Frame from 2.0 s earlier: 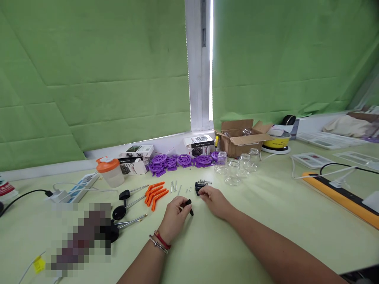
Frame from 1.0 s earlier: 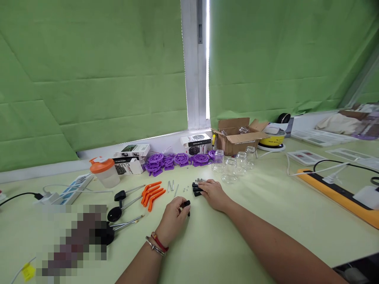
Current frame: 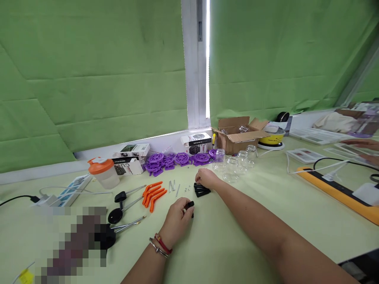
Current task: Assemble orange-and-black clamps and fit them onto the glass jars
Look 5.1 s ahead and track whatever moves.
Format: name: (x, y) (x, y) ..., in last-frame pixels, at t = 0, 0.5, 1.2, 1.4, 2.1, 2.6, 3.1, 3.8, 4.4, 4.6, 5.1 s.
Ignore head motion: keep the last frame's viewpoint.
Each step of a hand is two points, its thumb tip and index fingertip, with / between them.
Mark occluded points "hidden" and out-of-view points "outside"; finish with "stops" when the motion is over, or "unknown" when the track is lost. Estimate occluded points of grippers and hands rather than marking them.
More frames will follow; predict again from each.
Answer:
right hand: (199, 182)/(197, 183) (200, 181)/(198, 183) (196, 205)/(193, 208) (196, 205)/(193, 207) (197, 202)/(194, 204) unknown

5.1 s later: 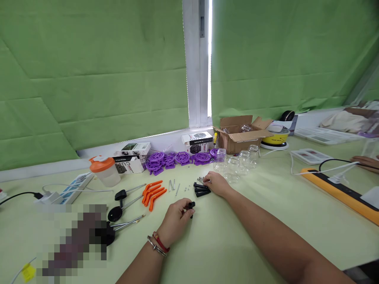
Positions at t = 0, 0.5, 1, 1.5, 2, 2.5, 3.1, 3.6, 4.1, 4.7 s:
black plastic lever handle: (191, 206) (191, 206) (191, 206) (191, 206) (192, 206) (191, 207) (191, 206) (191, 207) (183, 209) (164, 219)
left hand: (194, 210)/(195, 211) (193, 210)/(195, 211) (194, 211)/(194, 210) (193, 210)/(195, 210) (193, 210)/(196, 209) (193, 210)/(196, 210) (193, 211)/(195, 211) (194, 212)/(195, 211) (185, 211)/(186, 203) (164, 215)/(164, 212)
right hand: (205, 183)/(204, 183) (204, 181)/(203, 183) (206, 181)/(205, 183) (201, 191)/(199, 192) (195, 198)/(194, 201) (196, 201)/(194, 205) (204, 187)/(199, 190) (211, 184)/(208, 184) stops

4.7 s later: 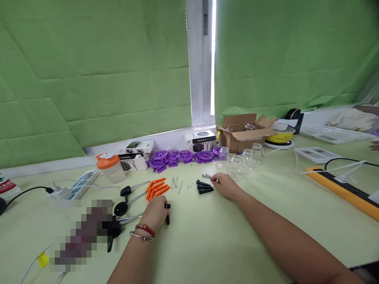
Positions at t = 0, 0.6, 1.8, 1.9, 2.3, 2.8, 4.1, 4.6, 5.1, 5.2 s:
black plastic lever handle: (203, 183) (203, 183) (201, 181) (201, 178) (193, 195) (190, 199) (190, 202) stops
right hand: (214, 182)/(211, 182) (205, 182)/(204, 185) (205, 182)/(206, 185) (206, 180)/(206, 182) (195, 199)/(196, 202) (206, 182)/(202, 181) stops

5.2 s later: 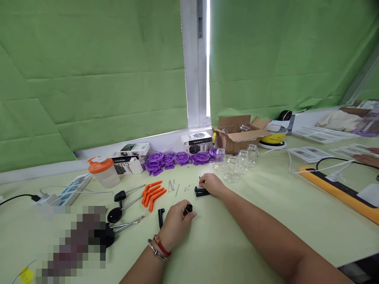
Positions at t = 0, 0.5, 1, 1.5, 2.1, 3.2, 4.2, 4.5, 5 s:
right hand: (201, 184)/(200, 186) (191, 206)/(187, 206) (191, 207)/(187, 207) (149, 164)/(130, 114) (215, 162)/(211, 161) (206, 180)/(206, 180) (199, 191)/(197, 191) (192, 201)/(191, 201) (190, 202)/(189, 203)

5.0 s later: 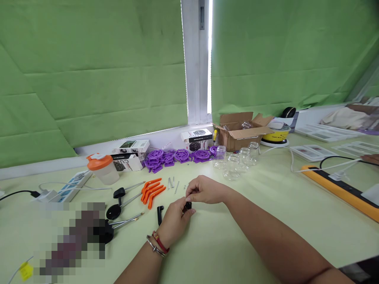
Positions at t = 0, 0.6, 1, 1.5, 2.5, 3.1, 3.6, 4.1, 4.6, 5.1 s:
black plastic lever handle: (188, 206) (188, 206) (186, 206) (182, 208) hidden hidden (165, 208) stops
black plastic lever handle: (201, 187) (201, 187) (201, 187) (201, 187) (199, 188) (184, 199) (184, 206) stops
left hand: (194, 210)/(193, 209) (193, 210)/(195, 206) (193, 209)/(193, 208) (186, 204)/(183, 202) (171, 208)/(171, 212) (188, 202)/(187, 198) (190, 211)/(188, 210) stops
right hand: (189, 200)/(188, 201) (189, 203)/(187, 203) (192, 210)/(187, 201) (209, 176)/(209, 176) (203, 189)/(203, 190) (192, 188)/(189, 189) (197, 185)/(196, 186) (198, 186)/(197, 187) (193, 190)/(192, 191) (190, 207)/(187, 206)

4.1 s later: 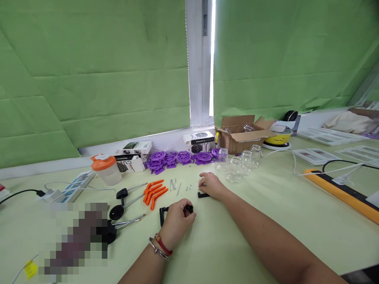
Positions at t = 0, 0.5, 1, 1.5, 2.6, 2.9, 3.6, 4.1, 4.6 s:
right hand: (201, 188)/(200, 189) (195, 192)/(194, 193) (193, 208)/(189, 207) (208, 180)/(208, 181) (208, 187)/(210, 185) (209, 187)/(210, 185) (202, 192)/(200, 191) (197, 205)/(192, 201) (198, 208)/(194, 203)

